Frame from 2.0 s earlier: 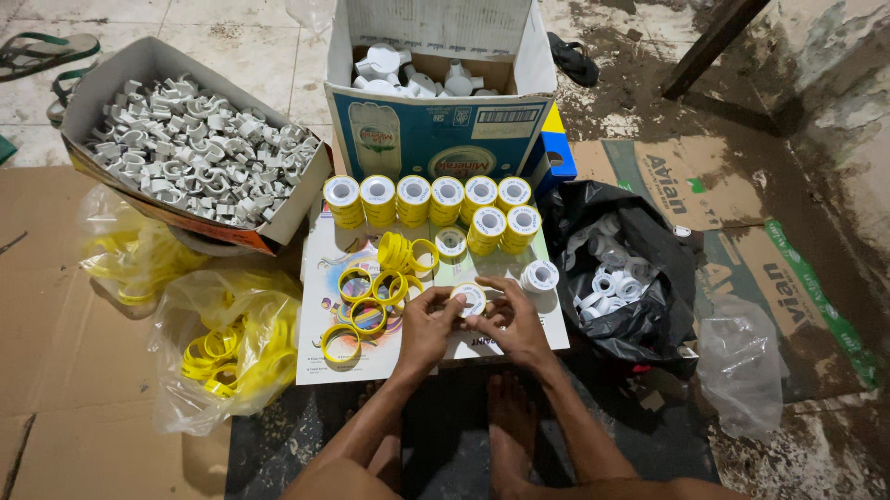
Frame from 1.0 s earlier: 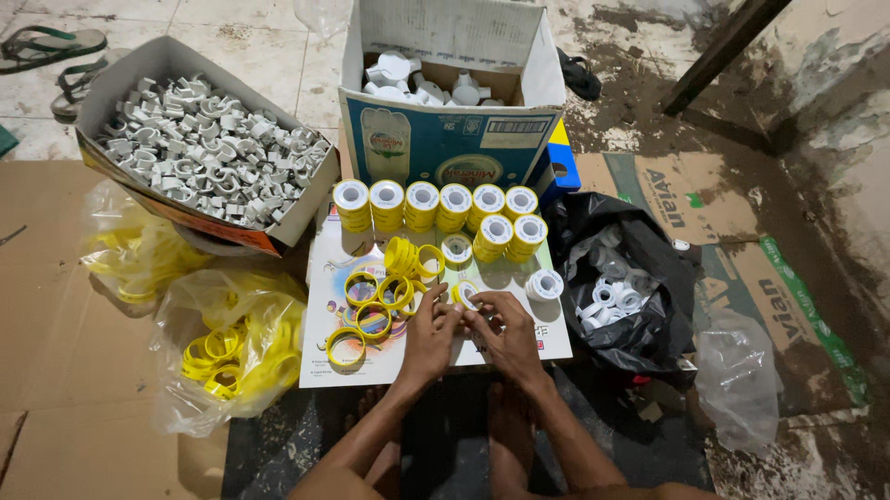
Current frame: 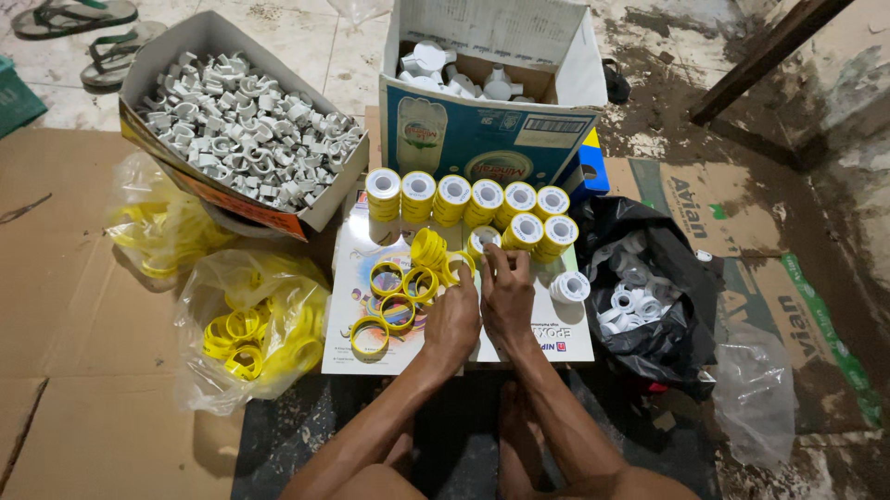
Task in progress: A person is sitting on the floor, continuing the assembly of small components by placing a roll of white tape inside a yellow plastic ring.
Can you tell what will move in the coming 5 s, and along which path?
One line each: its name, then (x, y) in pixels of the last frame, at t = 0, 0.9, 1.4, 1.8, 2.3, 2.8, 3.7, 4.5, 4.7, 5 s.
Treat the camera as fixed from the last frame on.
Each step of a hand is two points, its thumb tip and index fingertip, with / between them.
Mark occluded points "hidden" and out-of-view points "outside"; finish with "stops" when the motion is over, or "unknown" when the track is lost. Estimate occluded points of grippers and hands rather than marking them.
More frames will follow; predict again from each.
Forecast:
yellow plastic ring: (458, 267) (489, 292) (487, 304) (496, 312) (503, 317) (498, 310) (490, 298) stops
white tape roll: (573, 286) (573, 286) (573, 286) (572, 289) (545, 293) (525, 301) (489, 299) stops
left hand: (469, 310)/(465, 274) (496, 312)/(484, 307) (505, 327)/(483, 309) (506, 321)/(489, 313) (511, 335)/(500, 324) (507, 332)/(502, 289) (487, 297)/(491, 274) (497, 302)/(504, 284) stops
right hand: (486, 259)/(488, 248) (512, 295)/(507, 285) (538, 305)/(538, 295) (562, 296)/(585, 285) (539, 305)/(557, 292) (528, 308)/(541, 275) (492, 316)/(515, 264) (505, 298)/(503, 287) stops

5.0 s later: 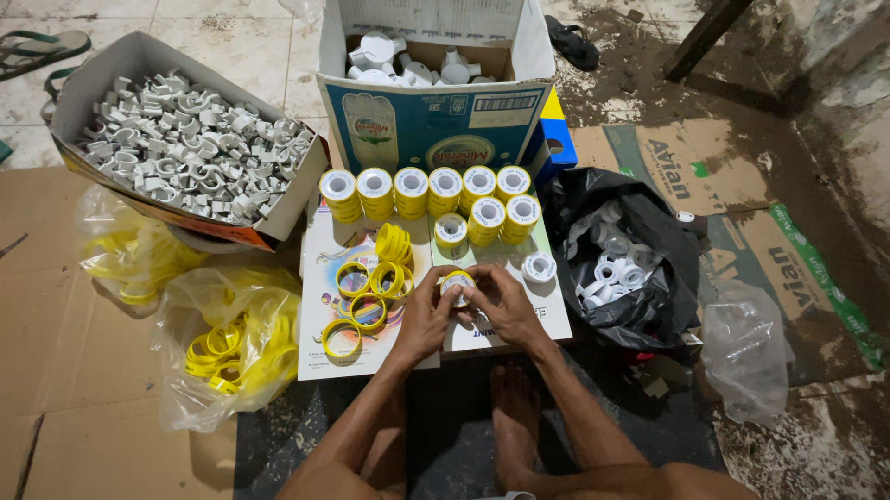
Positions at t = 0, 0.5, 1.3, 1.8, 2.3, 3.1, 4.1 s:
yellow plastic ring: (458, 285) (459, 283) (466, 293) (450, 253) (453, 229) stops
white tape roll: (458, 290) (459, 289) (467, 292) (450, 250) (453, 224) stops
left hand: (457, 288)/(461, 269) (460, 285)/(459, 272) (482, 312)/(464, 264) (468, 261)/(435, 234) (465, 243)/(433, 209) (458, 253)/(424, 209) (403, 294)/(373, 245)
right hand: (466, 289)/(467, 272) (470, 282)/(468, 270) (472, 279)/(472, 273) (495, 265)/(483, 266) (493, 267)/(481, 265) (488, 268)/(480, 265) (486, 273)/(480, 269)

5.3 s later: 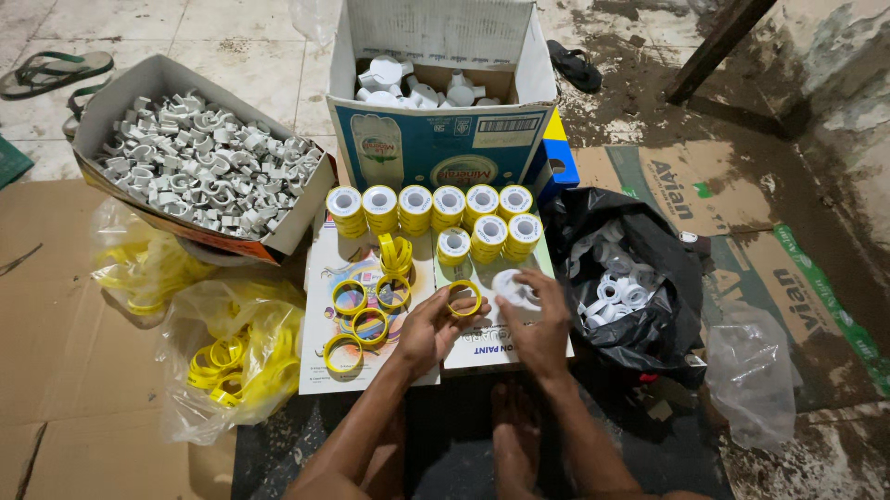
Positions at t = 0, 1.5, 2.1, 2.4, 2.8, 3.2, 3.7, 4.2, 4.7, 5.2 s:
yellow plastic ring: (463, 299) (474, 302) (475, 307) (450, 249) (455, 241) stops
white tape roll: (513, 287) (475, 308) (475, 304) (449, 246) (455, 237) stops
yellow plastic ring: (394, 292) (394, 292) (394, 292) (394, 292) (394, 292) (394, 292) (391, 294) (459, 301) (454, 306) (449, 314)
white tape roll: hidden (538, 285) (538, 285) (538, 285) (538, 285) (538, 285) (538, 285) (538, 288) (498, 286) (460, 311)
left hand: (448, 290)/(469, 283) (467, 304)/(473, 285) (490, 322)/(470, 288) (462, 259)/(427, 226) (467, 253)/(441, 225) (472, 269)/(444, 239) (413, 303)/(403, 295) (443, 296)/(455, 306) (447, 298)/(454, 291) (437, 307)/(440, 274)
right hand: (496, 299)/(513, 277) (481, 301)/(480, 285) (498, 287)/(487, 287) (505, 287)/(489, 286) (502, 288)/(488, 286) (502, 290)/(489, 287) (493, 295)/(485, 291) (523, 297)/(542, 278) (487, 294)/(499, 270) (458, 329)/(461, 287)

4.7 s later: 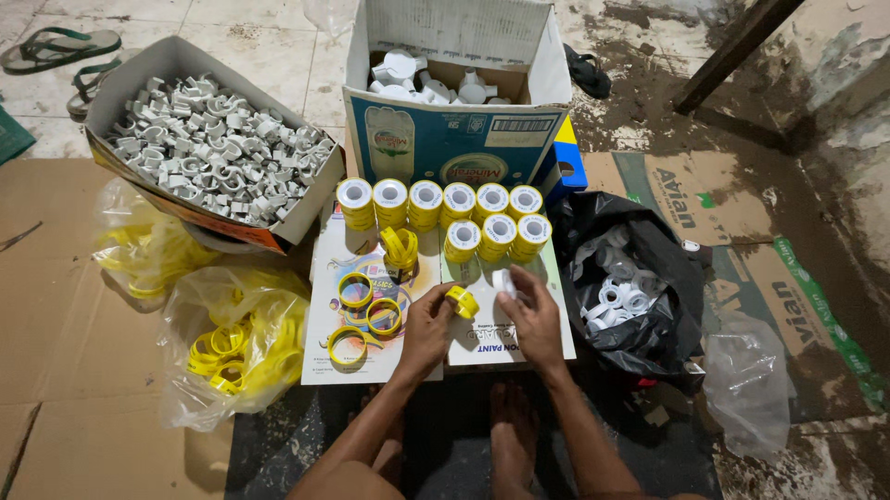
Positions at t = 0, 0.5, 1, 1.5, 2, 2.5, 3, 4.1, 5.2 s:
yellow plastic ring: (462, 301) (457, 308) (465, 294) (471, 297) (471, 297) (476, 299) (476, 307) (464, 233) (464, 232)
white tape roll: (505, 283) (465, 307) (473, 296) (471, 304) (472, 303) (475, 303) (476, 303) (463, 229) (464, 228)
left hand: (454, 293)/(461, 286) (444, 302)/(448, 269) (461, 298)/(464, 273) (468, 305)/(472, 279) (471, 307)/(475, 283) (474, 304)/(475, 279) (492, 321)/(472, 283) (483, 248)/(441, 212) (466, 289)/(464, 283)
right hand: (496, 290)/(508, 267) (465, 324)/(469, 282) (465, 315)/(478, 275) (481, 300)/(478, 282) (482, 299)/(480, 286) (482, 298)/(480, 285) (493, 289)/(486, 284) (495, 292)/(485, 286) (607, 265)/(619, 246)

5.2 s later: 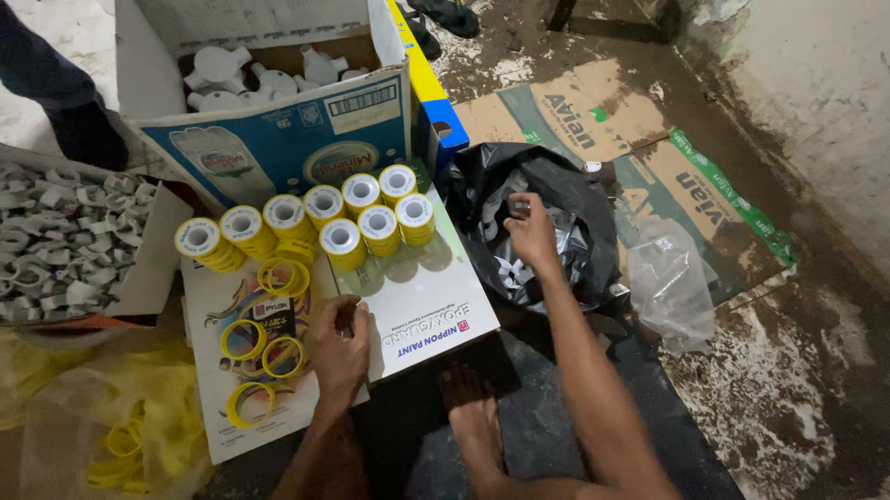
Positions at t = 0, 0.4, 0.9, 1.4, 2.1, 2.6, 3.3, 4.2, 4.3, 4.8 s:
stack of white tape rolls: hidden hidden (491, 219) (495, 222) (428, 255) (388, 282) (416, 264) (404, 271) stops
white tape roll: hidden hidden hidden hidden hidden hidden hidden (418, 256) (418, 255) (362, 305)
yellow plastic ring: (284, 357) (284, 357) (284, 357) (284, 357) (284, 357) (284, 357) (284, 357) (283, 354) (286, 353) (294, 342)
left hand: (359, 301)/(354, 296) (363, 306)/(358, 302) (356, 306)/(356, 300) (357, 305)/(355, 299) (363, 314)/(355, 296) (361, 318)/(351, 293) (341, 335)/(339, 321) (296, 364)/(250, 332) (301, 371)/(258, 337) (300, 357)/(260, 335)
right hand: (508, 220)/(513, 196) (503, 233)/(504, 223) (504, 229)/(497, 229) (512, 226)/(508, 223) (431, 278)/(454, 255) (403, 306)/(409, 282) (423, 280)/(436, 266) (410, 275)/(424, 245) (407, 274)/(423, 246) (358, 325)/(364, 291)

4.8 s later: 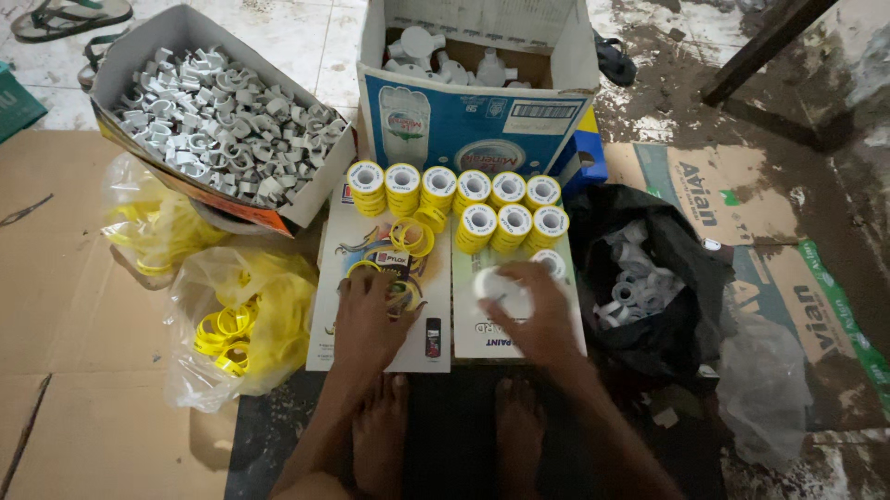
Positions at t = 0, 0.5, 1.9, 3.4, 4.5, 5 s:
white tape roll: (494, 285) (482, 283) (462, 296) (439, 274) (435, 259) hidden
yellow plastic ring: (405, 296) (443, 285) (460, 289) (438, 277) (435, 264) hidden
yellow plastic ring: (407, 235) (407, 235) (407, 235) (407, 235) (394, 242) (365, 255)
left hand: (416, 309)/(392, 277) (429, 273)/(445, 256) (456, 295)/(457, 271) (432, 276)/(429, 258) (401, 283)/(389, 247) (373, 278)/(365, 262)
right hand: (483, 301)/(500, 273) (480, 286)/(490, 262) (472, 288)/(469, 272) (455, 298)/(453, 278) (442, 304)/(437, 278) (417, 254)/(421, 234)

